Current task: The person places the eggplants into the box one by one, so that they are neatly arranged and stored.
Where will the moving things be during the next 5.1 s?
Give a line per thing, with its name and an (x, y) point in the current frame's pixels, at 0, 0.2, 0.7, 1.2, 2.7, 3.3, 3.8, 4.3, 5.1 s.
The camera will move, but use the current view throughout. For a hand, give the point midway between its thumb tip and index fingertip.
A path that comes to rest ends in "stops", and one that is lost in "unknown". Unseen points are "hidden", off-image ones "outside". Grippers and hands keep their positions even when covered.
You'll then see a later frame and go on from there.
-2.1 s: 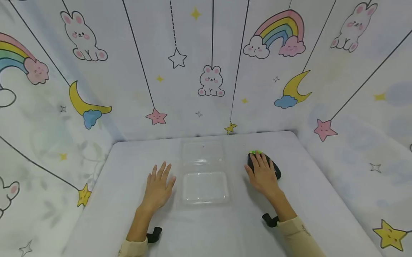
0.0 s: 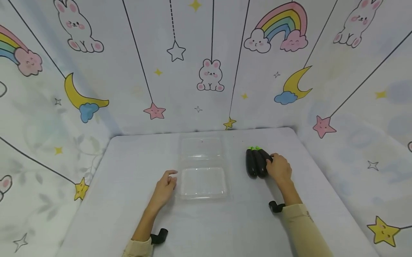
dark purple eggplant with green stem: (269, 160) (269, 160) (270, 157) (268, 154) (258, 149) (250, 150) (245, 151) (241, 153) (233, 154)
right hand: (272, 158) (272, 158) (275, 156) (275, 155) (263, 150) (255, 151) (250, 152) (247, 154) (238, 155)

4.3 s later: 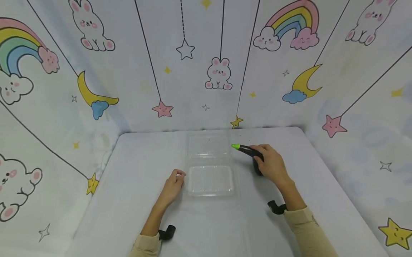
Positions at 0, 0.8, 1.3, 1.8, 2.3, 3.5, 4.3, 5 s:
dark purple eggplant with green stem: (249, 151) (241, 153) (234, 155) (228, 156) (221, 158) (212, 162) (211, 165) (211, 166)
right hand: (255, 152) (245, 153) (240, 155) (233, 157) (225, 159) (216, 162) (214, 166) (214, 166)

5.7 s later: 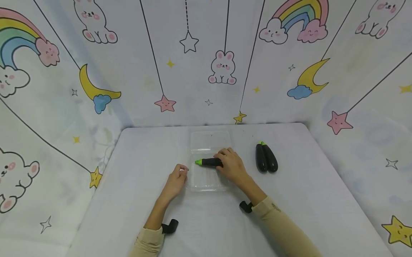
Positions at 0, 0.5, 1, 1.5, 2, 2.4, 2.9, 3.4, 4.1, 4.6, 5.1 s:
dark purple eggplant with green stem: (270, 158) (270, 158) (270, 158) (270, 158) (270, 158) (270, 158) (273, 156) (274, 156) (277, 154) (277, 151) (275, 149)
right hand: (217, 162) (220, 162) (228, 158) (242, 155) (258, 153) (266, 154) (272, 154) (275, 155) (278, 154) (280, 152) (278, 149)

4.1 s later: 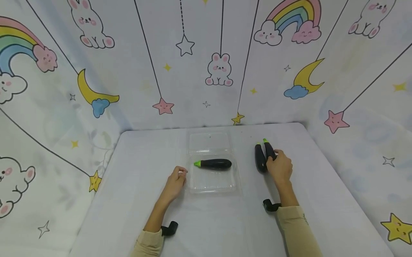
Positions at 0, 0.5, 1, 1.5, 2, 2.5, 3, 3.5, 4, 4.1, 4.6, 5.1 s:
dark purple eggplant with green stem: (271, 153) (271, 150) (269, 148) (266, 144) (259, 143) (251, 144) (244, 146) (237, 147) (229, 153) (228, 152) (222, 156) (217, 160)
right hand: (276, 154) (277, 152) (275, 149) (271, 146) (265, 147) (258, 147) (251, 149) (245, 151) (237, 155) (235, 155) (230, 158) (225, 162)

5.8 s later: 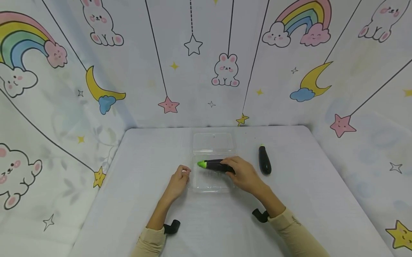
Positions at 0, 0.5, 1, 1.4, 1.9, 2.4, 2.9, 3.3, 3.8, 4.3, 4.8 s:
right hand: (226, 169) (225, 171) (224, 171) (224, 172) (223, 173) (223, 172) (235, 160) (255, 157) (267, 159) stops

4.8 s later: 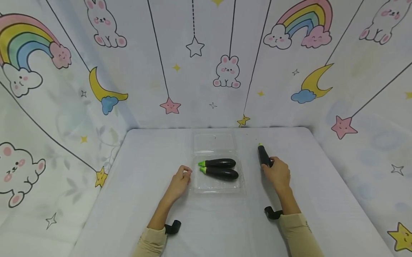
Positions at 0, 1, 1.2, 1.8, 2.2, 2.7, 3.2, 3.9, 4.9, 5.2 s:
dark purple eggplant with green stem: (265, 157) (267, 151) (267, 149) (264, 148) (261, 150) (254, 150) (248, 153) (237, 157) (223, 170) (221, 173)
right hand: (269, 162) (273, 157) (273, 155) (271, 154) (267, 156) (261, 156) (255, 158) (245, 163) (232, 174) (231, 177)

